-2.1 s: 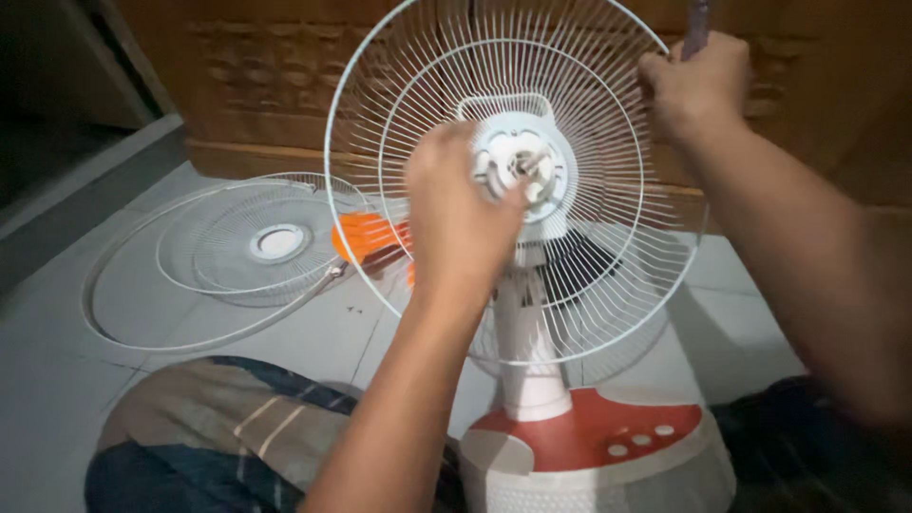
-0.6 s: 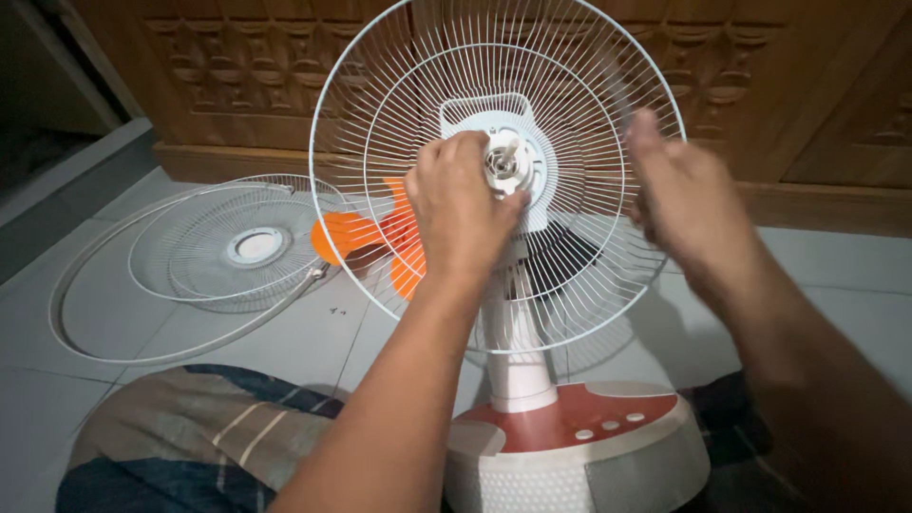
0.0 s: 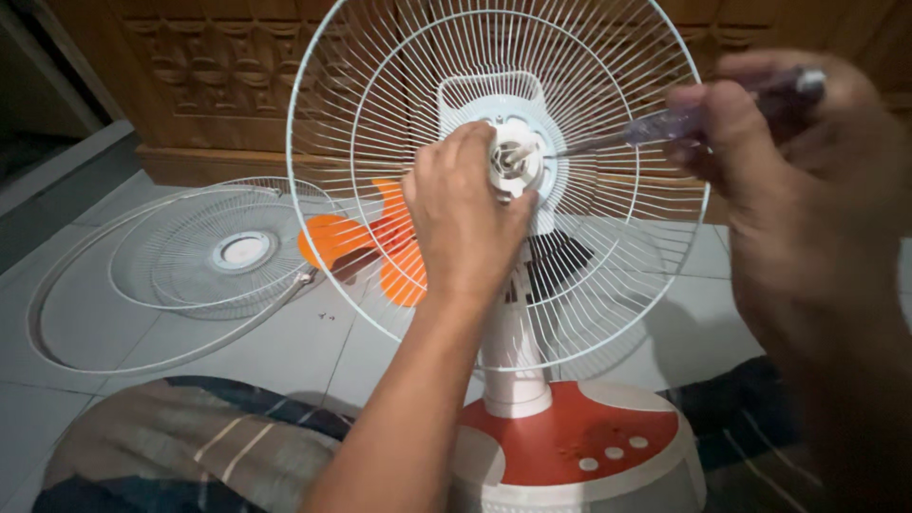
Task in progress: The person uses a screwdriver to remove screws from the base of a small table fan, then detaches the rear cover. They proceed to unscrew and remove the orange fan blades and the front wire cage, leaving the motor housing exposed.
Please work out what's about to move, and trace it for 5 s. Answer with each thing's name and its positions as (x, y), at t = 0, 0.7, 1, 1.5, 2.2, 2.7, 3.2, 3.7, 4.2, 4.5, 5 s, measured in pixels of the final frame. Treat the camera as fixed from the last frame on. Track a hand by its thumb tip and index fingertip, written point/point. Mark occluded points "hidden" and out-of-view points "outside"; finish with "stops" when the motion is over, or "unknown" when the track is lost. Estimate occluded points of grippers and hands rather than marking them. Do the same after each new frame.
screwdriver with clear purple handle: (670, 125) (572, 122) (566, 123) (566, 127) (542, 126) (544, 124) (550, 121) (537, 131) (566, 136) (564, 132) (542, 131)
left hand: (529, 195)/(487, 125) (526, 198)/(480, 129) (525, 196)/(479, 129) (528, 199)/(480, 128) (523, 200)/(487, 136) (524, 198)/(486, 137) (524, 195)/(486, 141) (523, 198)/(489, 150) (519, 194)/(485, 146) (521, 195)/(487, 147) (521, 198)/(491, 152)
right hand: (724, 91)/(724, 83) (576, 102)/(596, 91) (570, 113)/(585, 98) (566, 98)/(608, 106) (537, 114)/(548, 95) (553, 115)/(554, 95) (552, 97)/(581, 92) (552, 123)/(552, 110) (586, 109)/(592, 126) (582, 103)/(601, 131) (557, 123)/(552, 108)

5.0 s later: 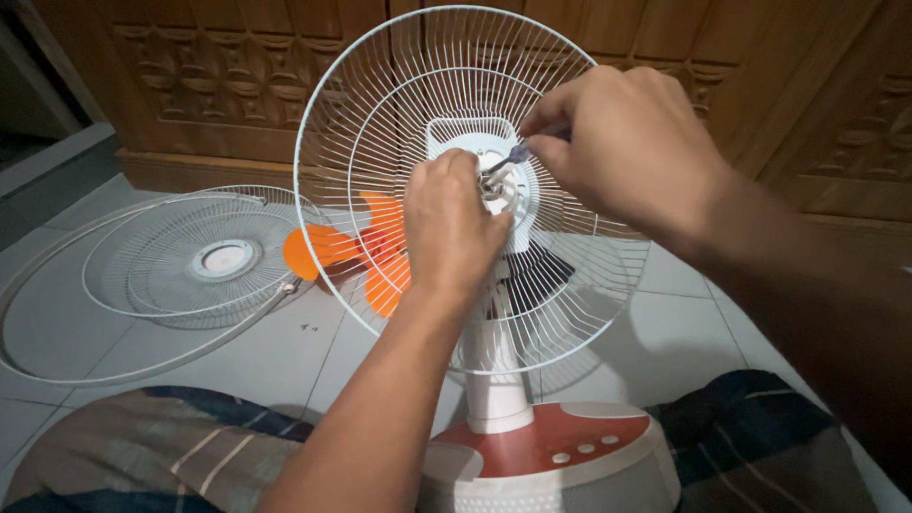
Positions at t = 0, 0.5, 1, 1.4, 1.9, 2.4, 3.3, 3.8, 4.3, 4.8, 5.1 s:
screwdriver with clear purple handle: (523, 151) (547, 161) (544, 162) (556, 159) (536, 141) (516, 147) (600, 68) (629, 80) (615, 87) (575, 167) (564, 167)
left hand: (503, 212)/(476, 169) (501, 210)/(475, 174) (502, 209)/(473, 167) (499, 210)/(472, 169) (500, 214)/(477, 172) (499, 219)/(474, 175) (503, 211)/(475, 177) (362, 204)/(297, 204) (365, 240)/(367, 229) stops
right hand: (536, 145)/(533, 130) (558, 143)/(571, 157) (555, 139)/(565, 156) (565, 130)/(565, 163) (545, 112)/(556, 126) (515, 129)/(520, 118) (613, 63)/(617, 108) (607, 109)/(624, 133) (639, 93)/(635, 138) (587, 168)/(590, 162) (586, 158)/(591, 155)

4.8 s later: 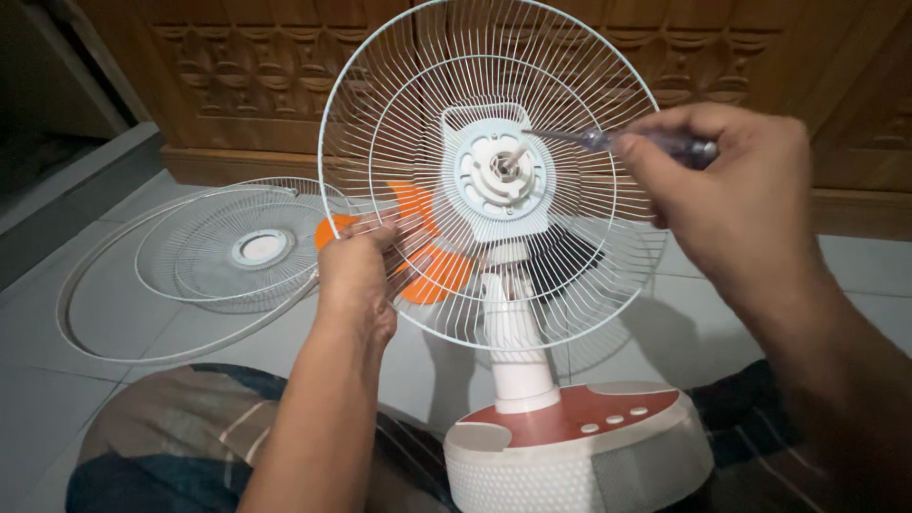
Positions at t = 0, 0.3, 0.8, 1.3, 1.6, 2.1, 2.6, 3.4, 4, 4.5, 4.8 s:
screwdriver with clear purple handle: (610, 141) (598, 143) (570, 140) (562, 133) (555, 132) (548, 127) (540, 128) (542, 119) (531, 122) (523, 119) (531, 119)
right hand: (623, 142)/(627, 136) (622, 132)/(628, 129) (585, 126)/(597, 130) (574, 125)/(592, 114) (569, 126)/(588, 115) (551, 116)/(578, 106) (541, 118)/(557, 103) (532, 96)/(547, 88) (527, 110)/(534, 100) (530, 112)/(524, 96) (542, 113)/(549, 99)

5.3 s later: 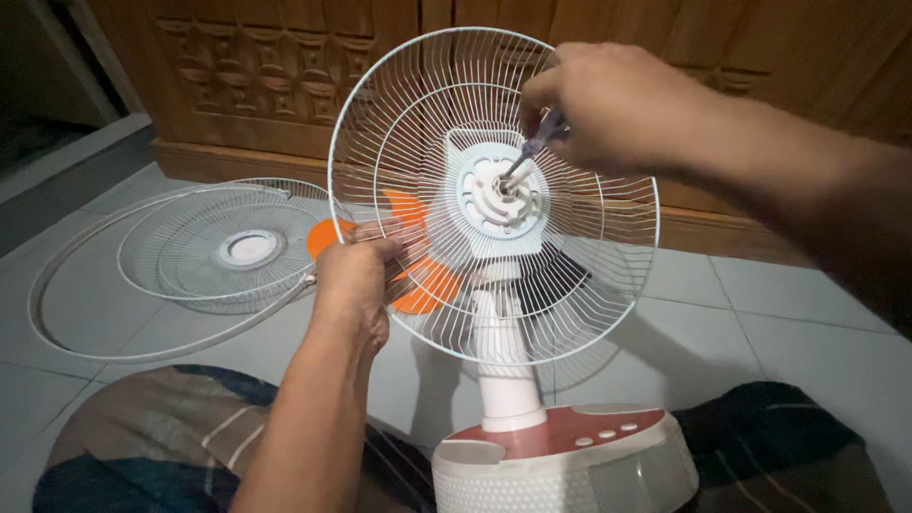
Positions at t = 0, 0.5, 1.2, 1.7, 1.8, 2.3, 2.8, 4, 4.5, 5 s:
right hand: (544, 143)/(535, 125) (538, 128)/(536, 111) (552, 126)/(564, 130) (540, 116)/(541, 101) (538, 117)/(554, 89) (542, 121)/(550, 87) (559, 112)/(564, 74) (544, 120)/(541, 79) (552, 121)/(556, 78) (559, 100)/(545, 73)

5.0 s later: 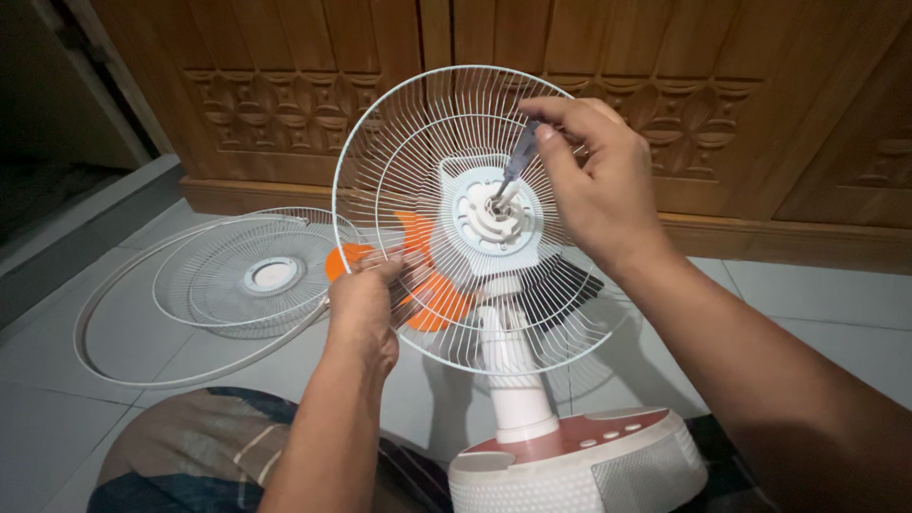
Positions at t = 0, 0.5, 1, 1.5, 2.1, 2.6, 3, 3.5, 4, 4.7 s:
screwdriver with clear purple handle: (519, 161) (523, 164) (520, 164) (524, 163) (542, 162) (546, 164) (543, 164) (544, 161) (555, 138) (757, 190)
right hand: (541, 131)/(527, 108) (550, 136)/(542, 110) (542, 141)/(539, 115) (542, 138)/(539, 113) (566, 133)/(580, 114) (570, 136)/(582, 122) (574, 133)/(584, 121) (565, 127)/(581, 111) (592, 94)/(605, 73) (836, 157)/(847, 148)

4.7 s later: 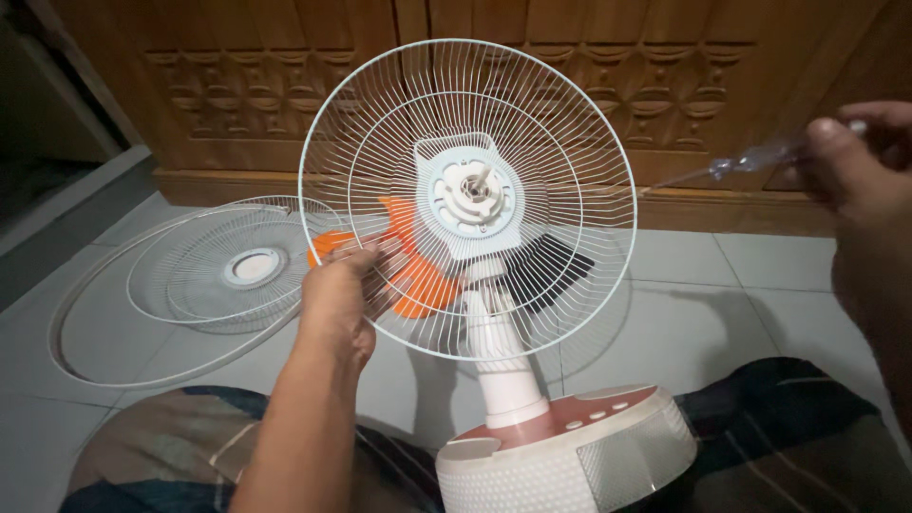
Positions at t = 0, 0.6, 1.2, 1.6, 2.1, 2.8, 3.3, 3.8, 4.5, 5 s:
screwdriver with clear purple handle: (748, 161) (545, 237) (554, 276) (620, 260) (660, 342) (655, 341) (660, 345) (662, 345) (708, 212) (548, 172)
left hand: (373, 249)/(378, 240) (365, 239)/(378, 240) (371, 244)/(380, 242) (371, 244)/(379, 244) (374, 244)/(381, 239) (379, 258)/(348, 282) (463, 205)/(425, 157) (421, 193)/(397, 145) (332, 109)/(340, 103) (332, 100)/(334, 99)
right hand: (832, 123)/(843, 113) (605, 208)/(599, 204) (594, 251)/(595, 246) (684, 234)/(670, 232) (613, 262)/(604, 287) (610, 274)/(603, 273) (612, 274)/(602, 273) (619, 274)/(608, 268) (697, 178)/(688, 187) (554, 159)/(559, 164)

